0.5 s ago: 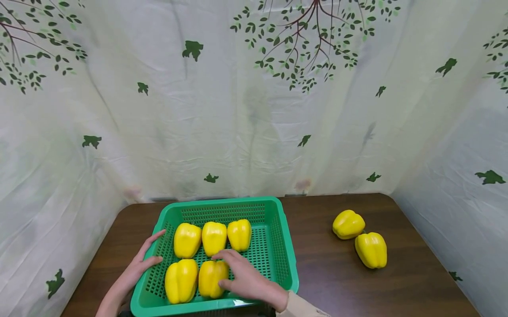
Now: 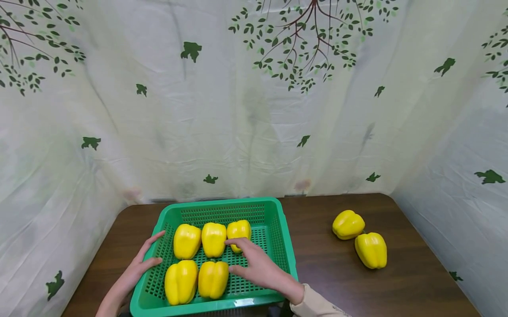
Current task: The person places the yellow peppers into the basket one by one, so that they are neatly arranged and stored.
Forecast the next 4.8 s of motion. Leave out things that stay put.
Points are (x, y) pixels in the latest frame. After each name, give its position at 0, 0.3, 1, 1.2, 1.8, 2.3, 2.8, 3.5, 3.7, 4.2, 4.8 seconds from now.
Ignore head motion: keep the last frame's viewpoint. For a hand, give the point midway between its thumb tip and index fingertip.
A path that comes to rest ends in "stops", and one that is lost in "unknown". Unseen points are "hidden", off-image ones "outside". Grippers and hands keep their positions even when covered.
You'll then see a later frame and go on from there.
yellow bell pepper: (348, 225) (348, 225) (348, 225) (348, 225) (348, 225) (348, 225) (347, 225) (347, 225) (344, 226) (336, 227) (334, 227)
right hand: (218, 254) (229, 246) (265, 225) (275, 223) (299, 217) (312, 216) (328, 217) (335, 220) (332, 221) (323, 224) (323, 226)

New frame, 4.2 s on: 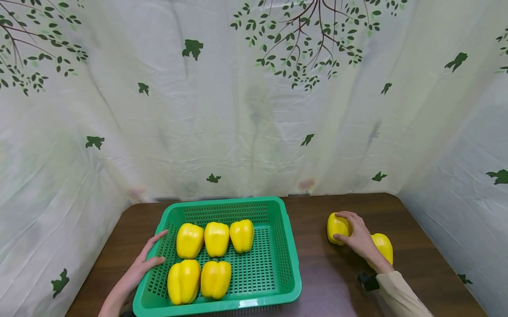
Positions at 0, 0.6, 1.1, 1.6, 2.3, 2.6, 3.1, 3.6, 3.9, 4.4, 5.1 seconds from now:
yellow bell pepper: (341, 228) (339, 228) (336, 227) (325, 224) (303, 224) (292, 230) (276, 242) (260, 259) (252, 266) (244, 273) (245, 277)
right hand: (328, 224) (327, 226) (325, 224) (314, 222) (293, 224) (281, 231) (265, 243) (249, 261) (240, 267) (232, 273) (231, 277)

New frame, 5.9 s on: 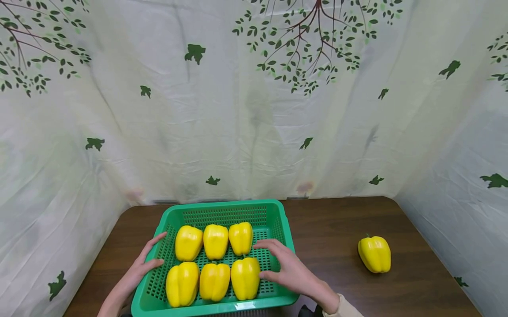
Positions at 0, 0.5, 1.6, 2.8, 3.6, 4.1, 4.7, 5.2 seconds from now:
yellow bell pepper: (374, 254) (374, 254) (374, 254) (371, 254) (364, 251) (341, 240) (314, 232) (294, 229)
right hand: (247, 261) (266, 247) (319, 228) (354, 237) (348, 244) (328, 234) (304, 226) (284, 224)

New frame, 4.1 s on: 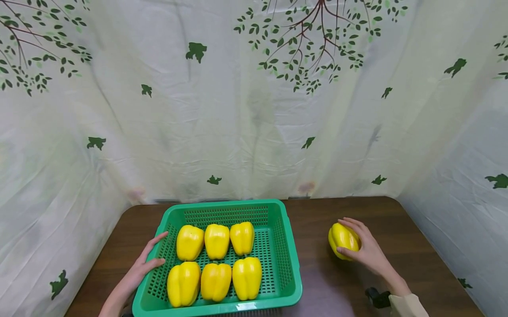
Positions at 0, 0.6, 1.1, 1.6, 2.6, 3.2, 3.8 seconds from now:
yellow bell pepper: (344, 240) (317, 232) (296, 230) (278, 233) (266, 241) (265, 245) (265, 248)
right hand: (330, 234) (306, 226) (286, 224) (266, 227) (252, 237) (250, 243) (250, 244)

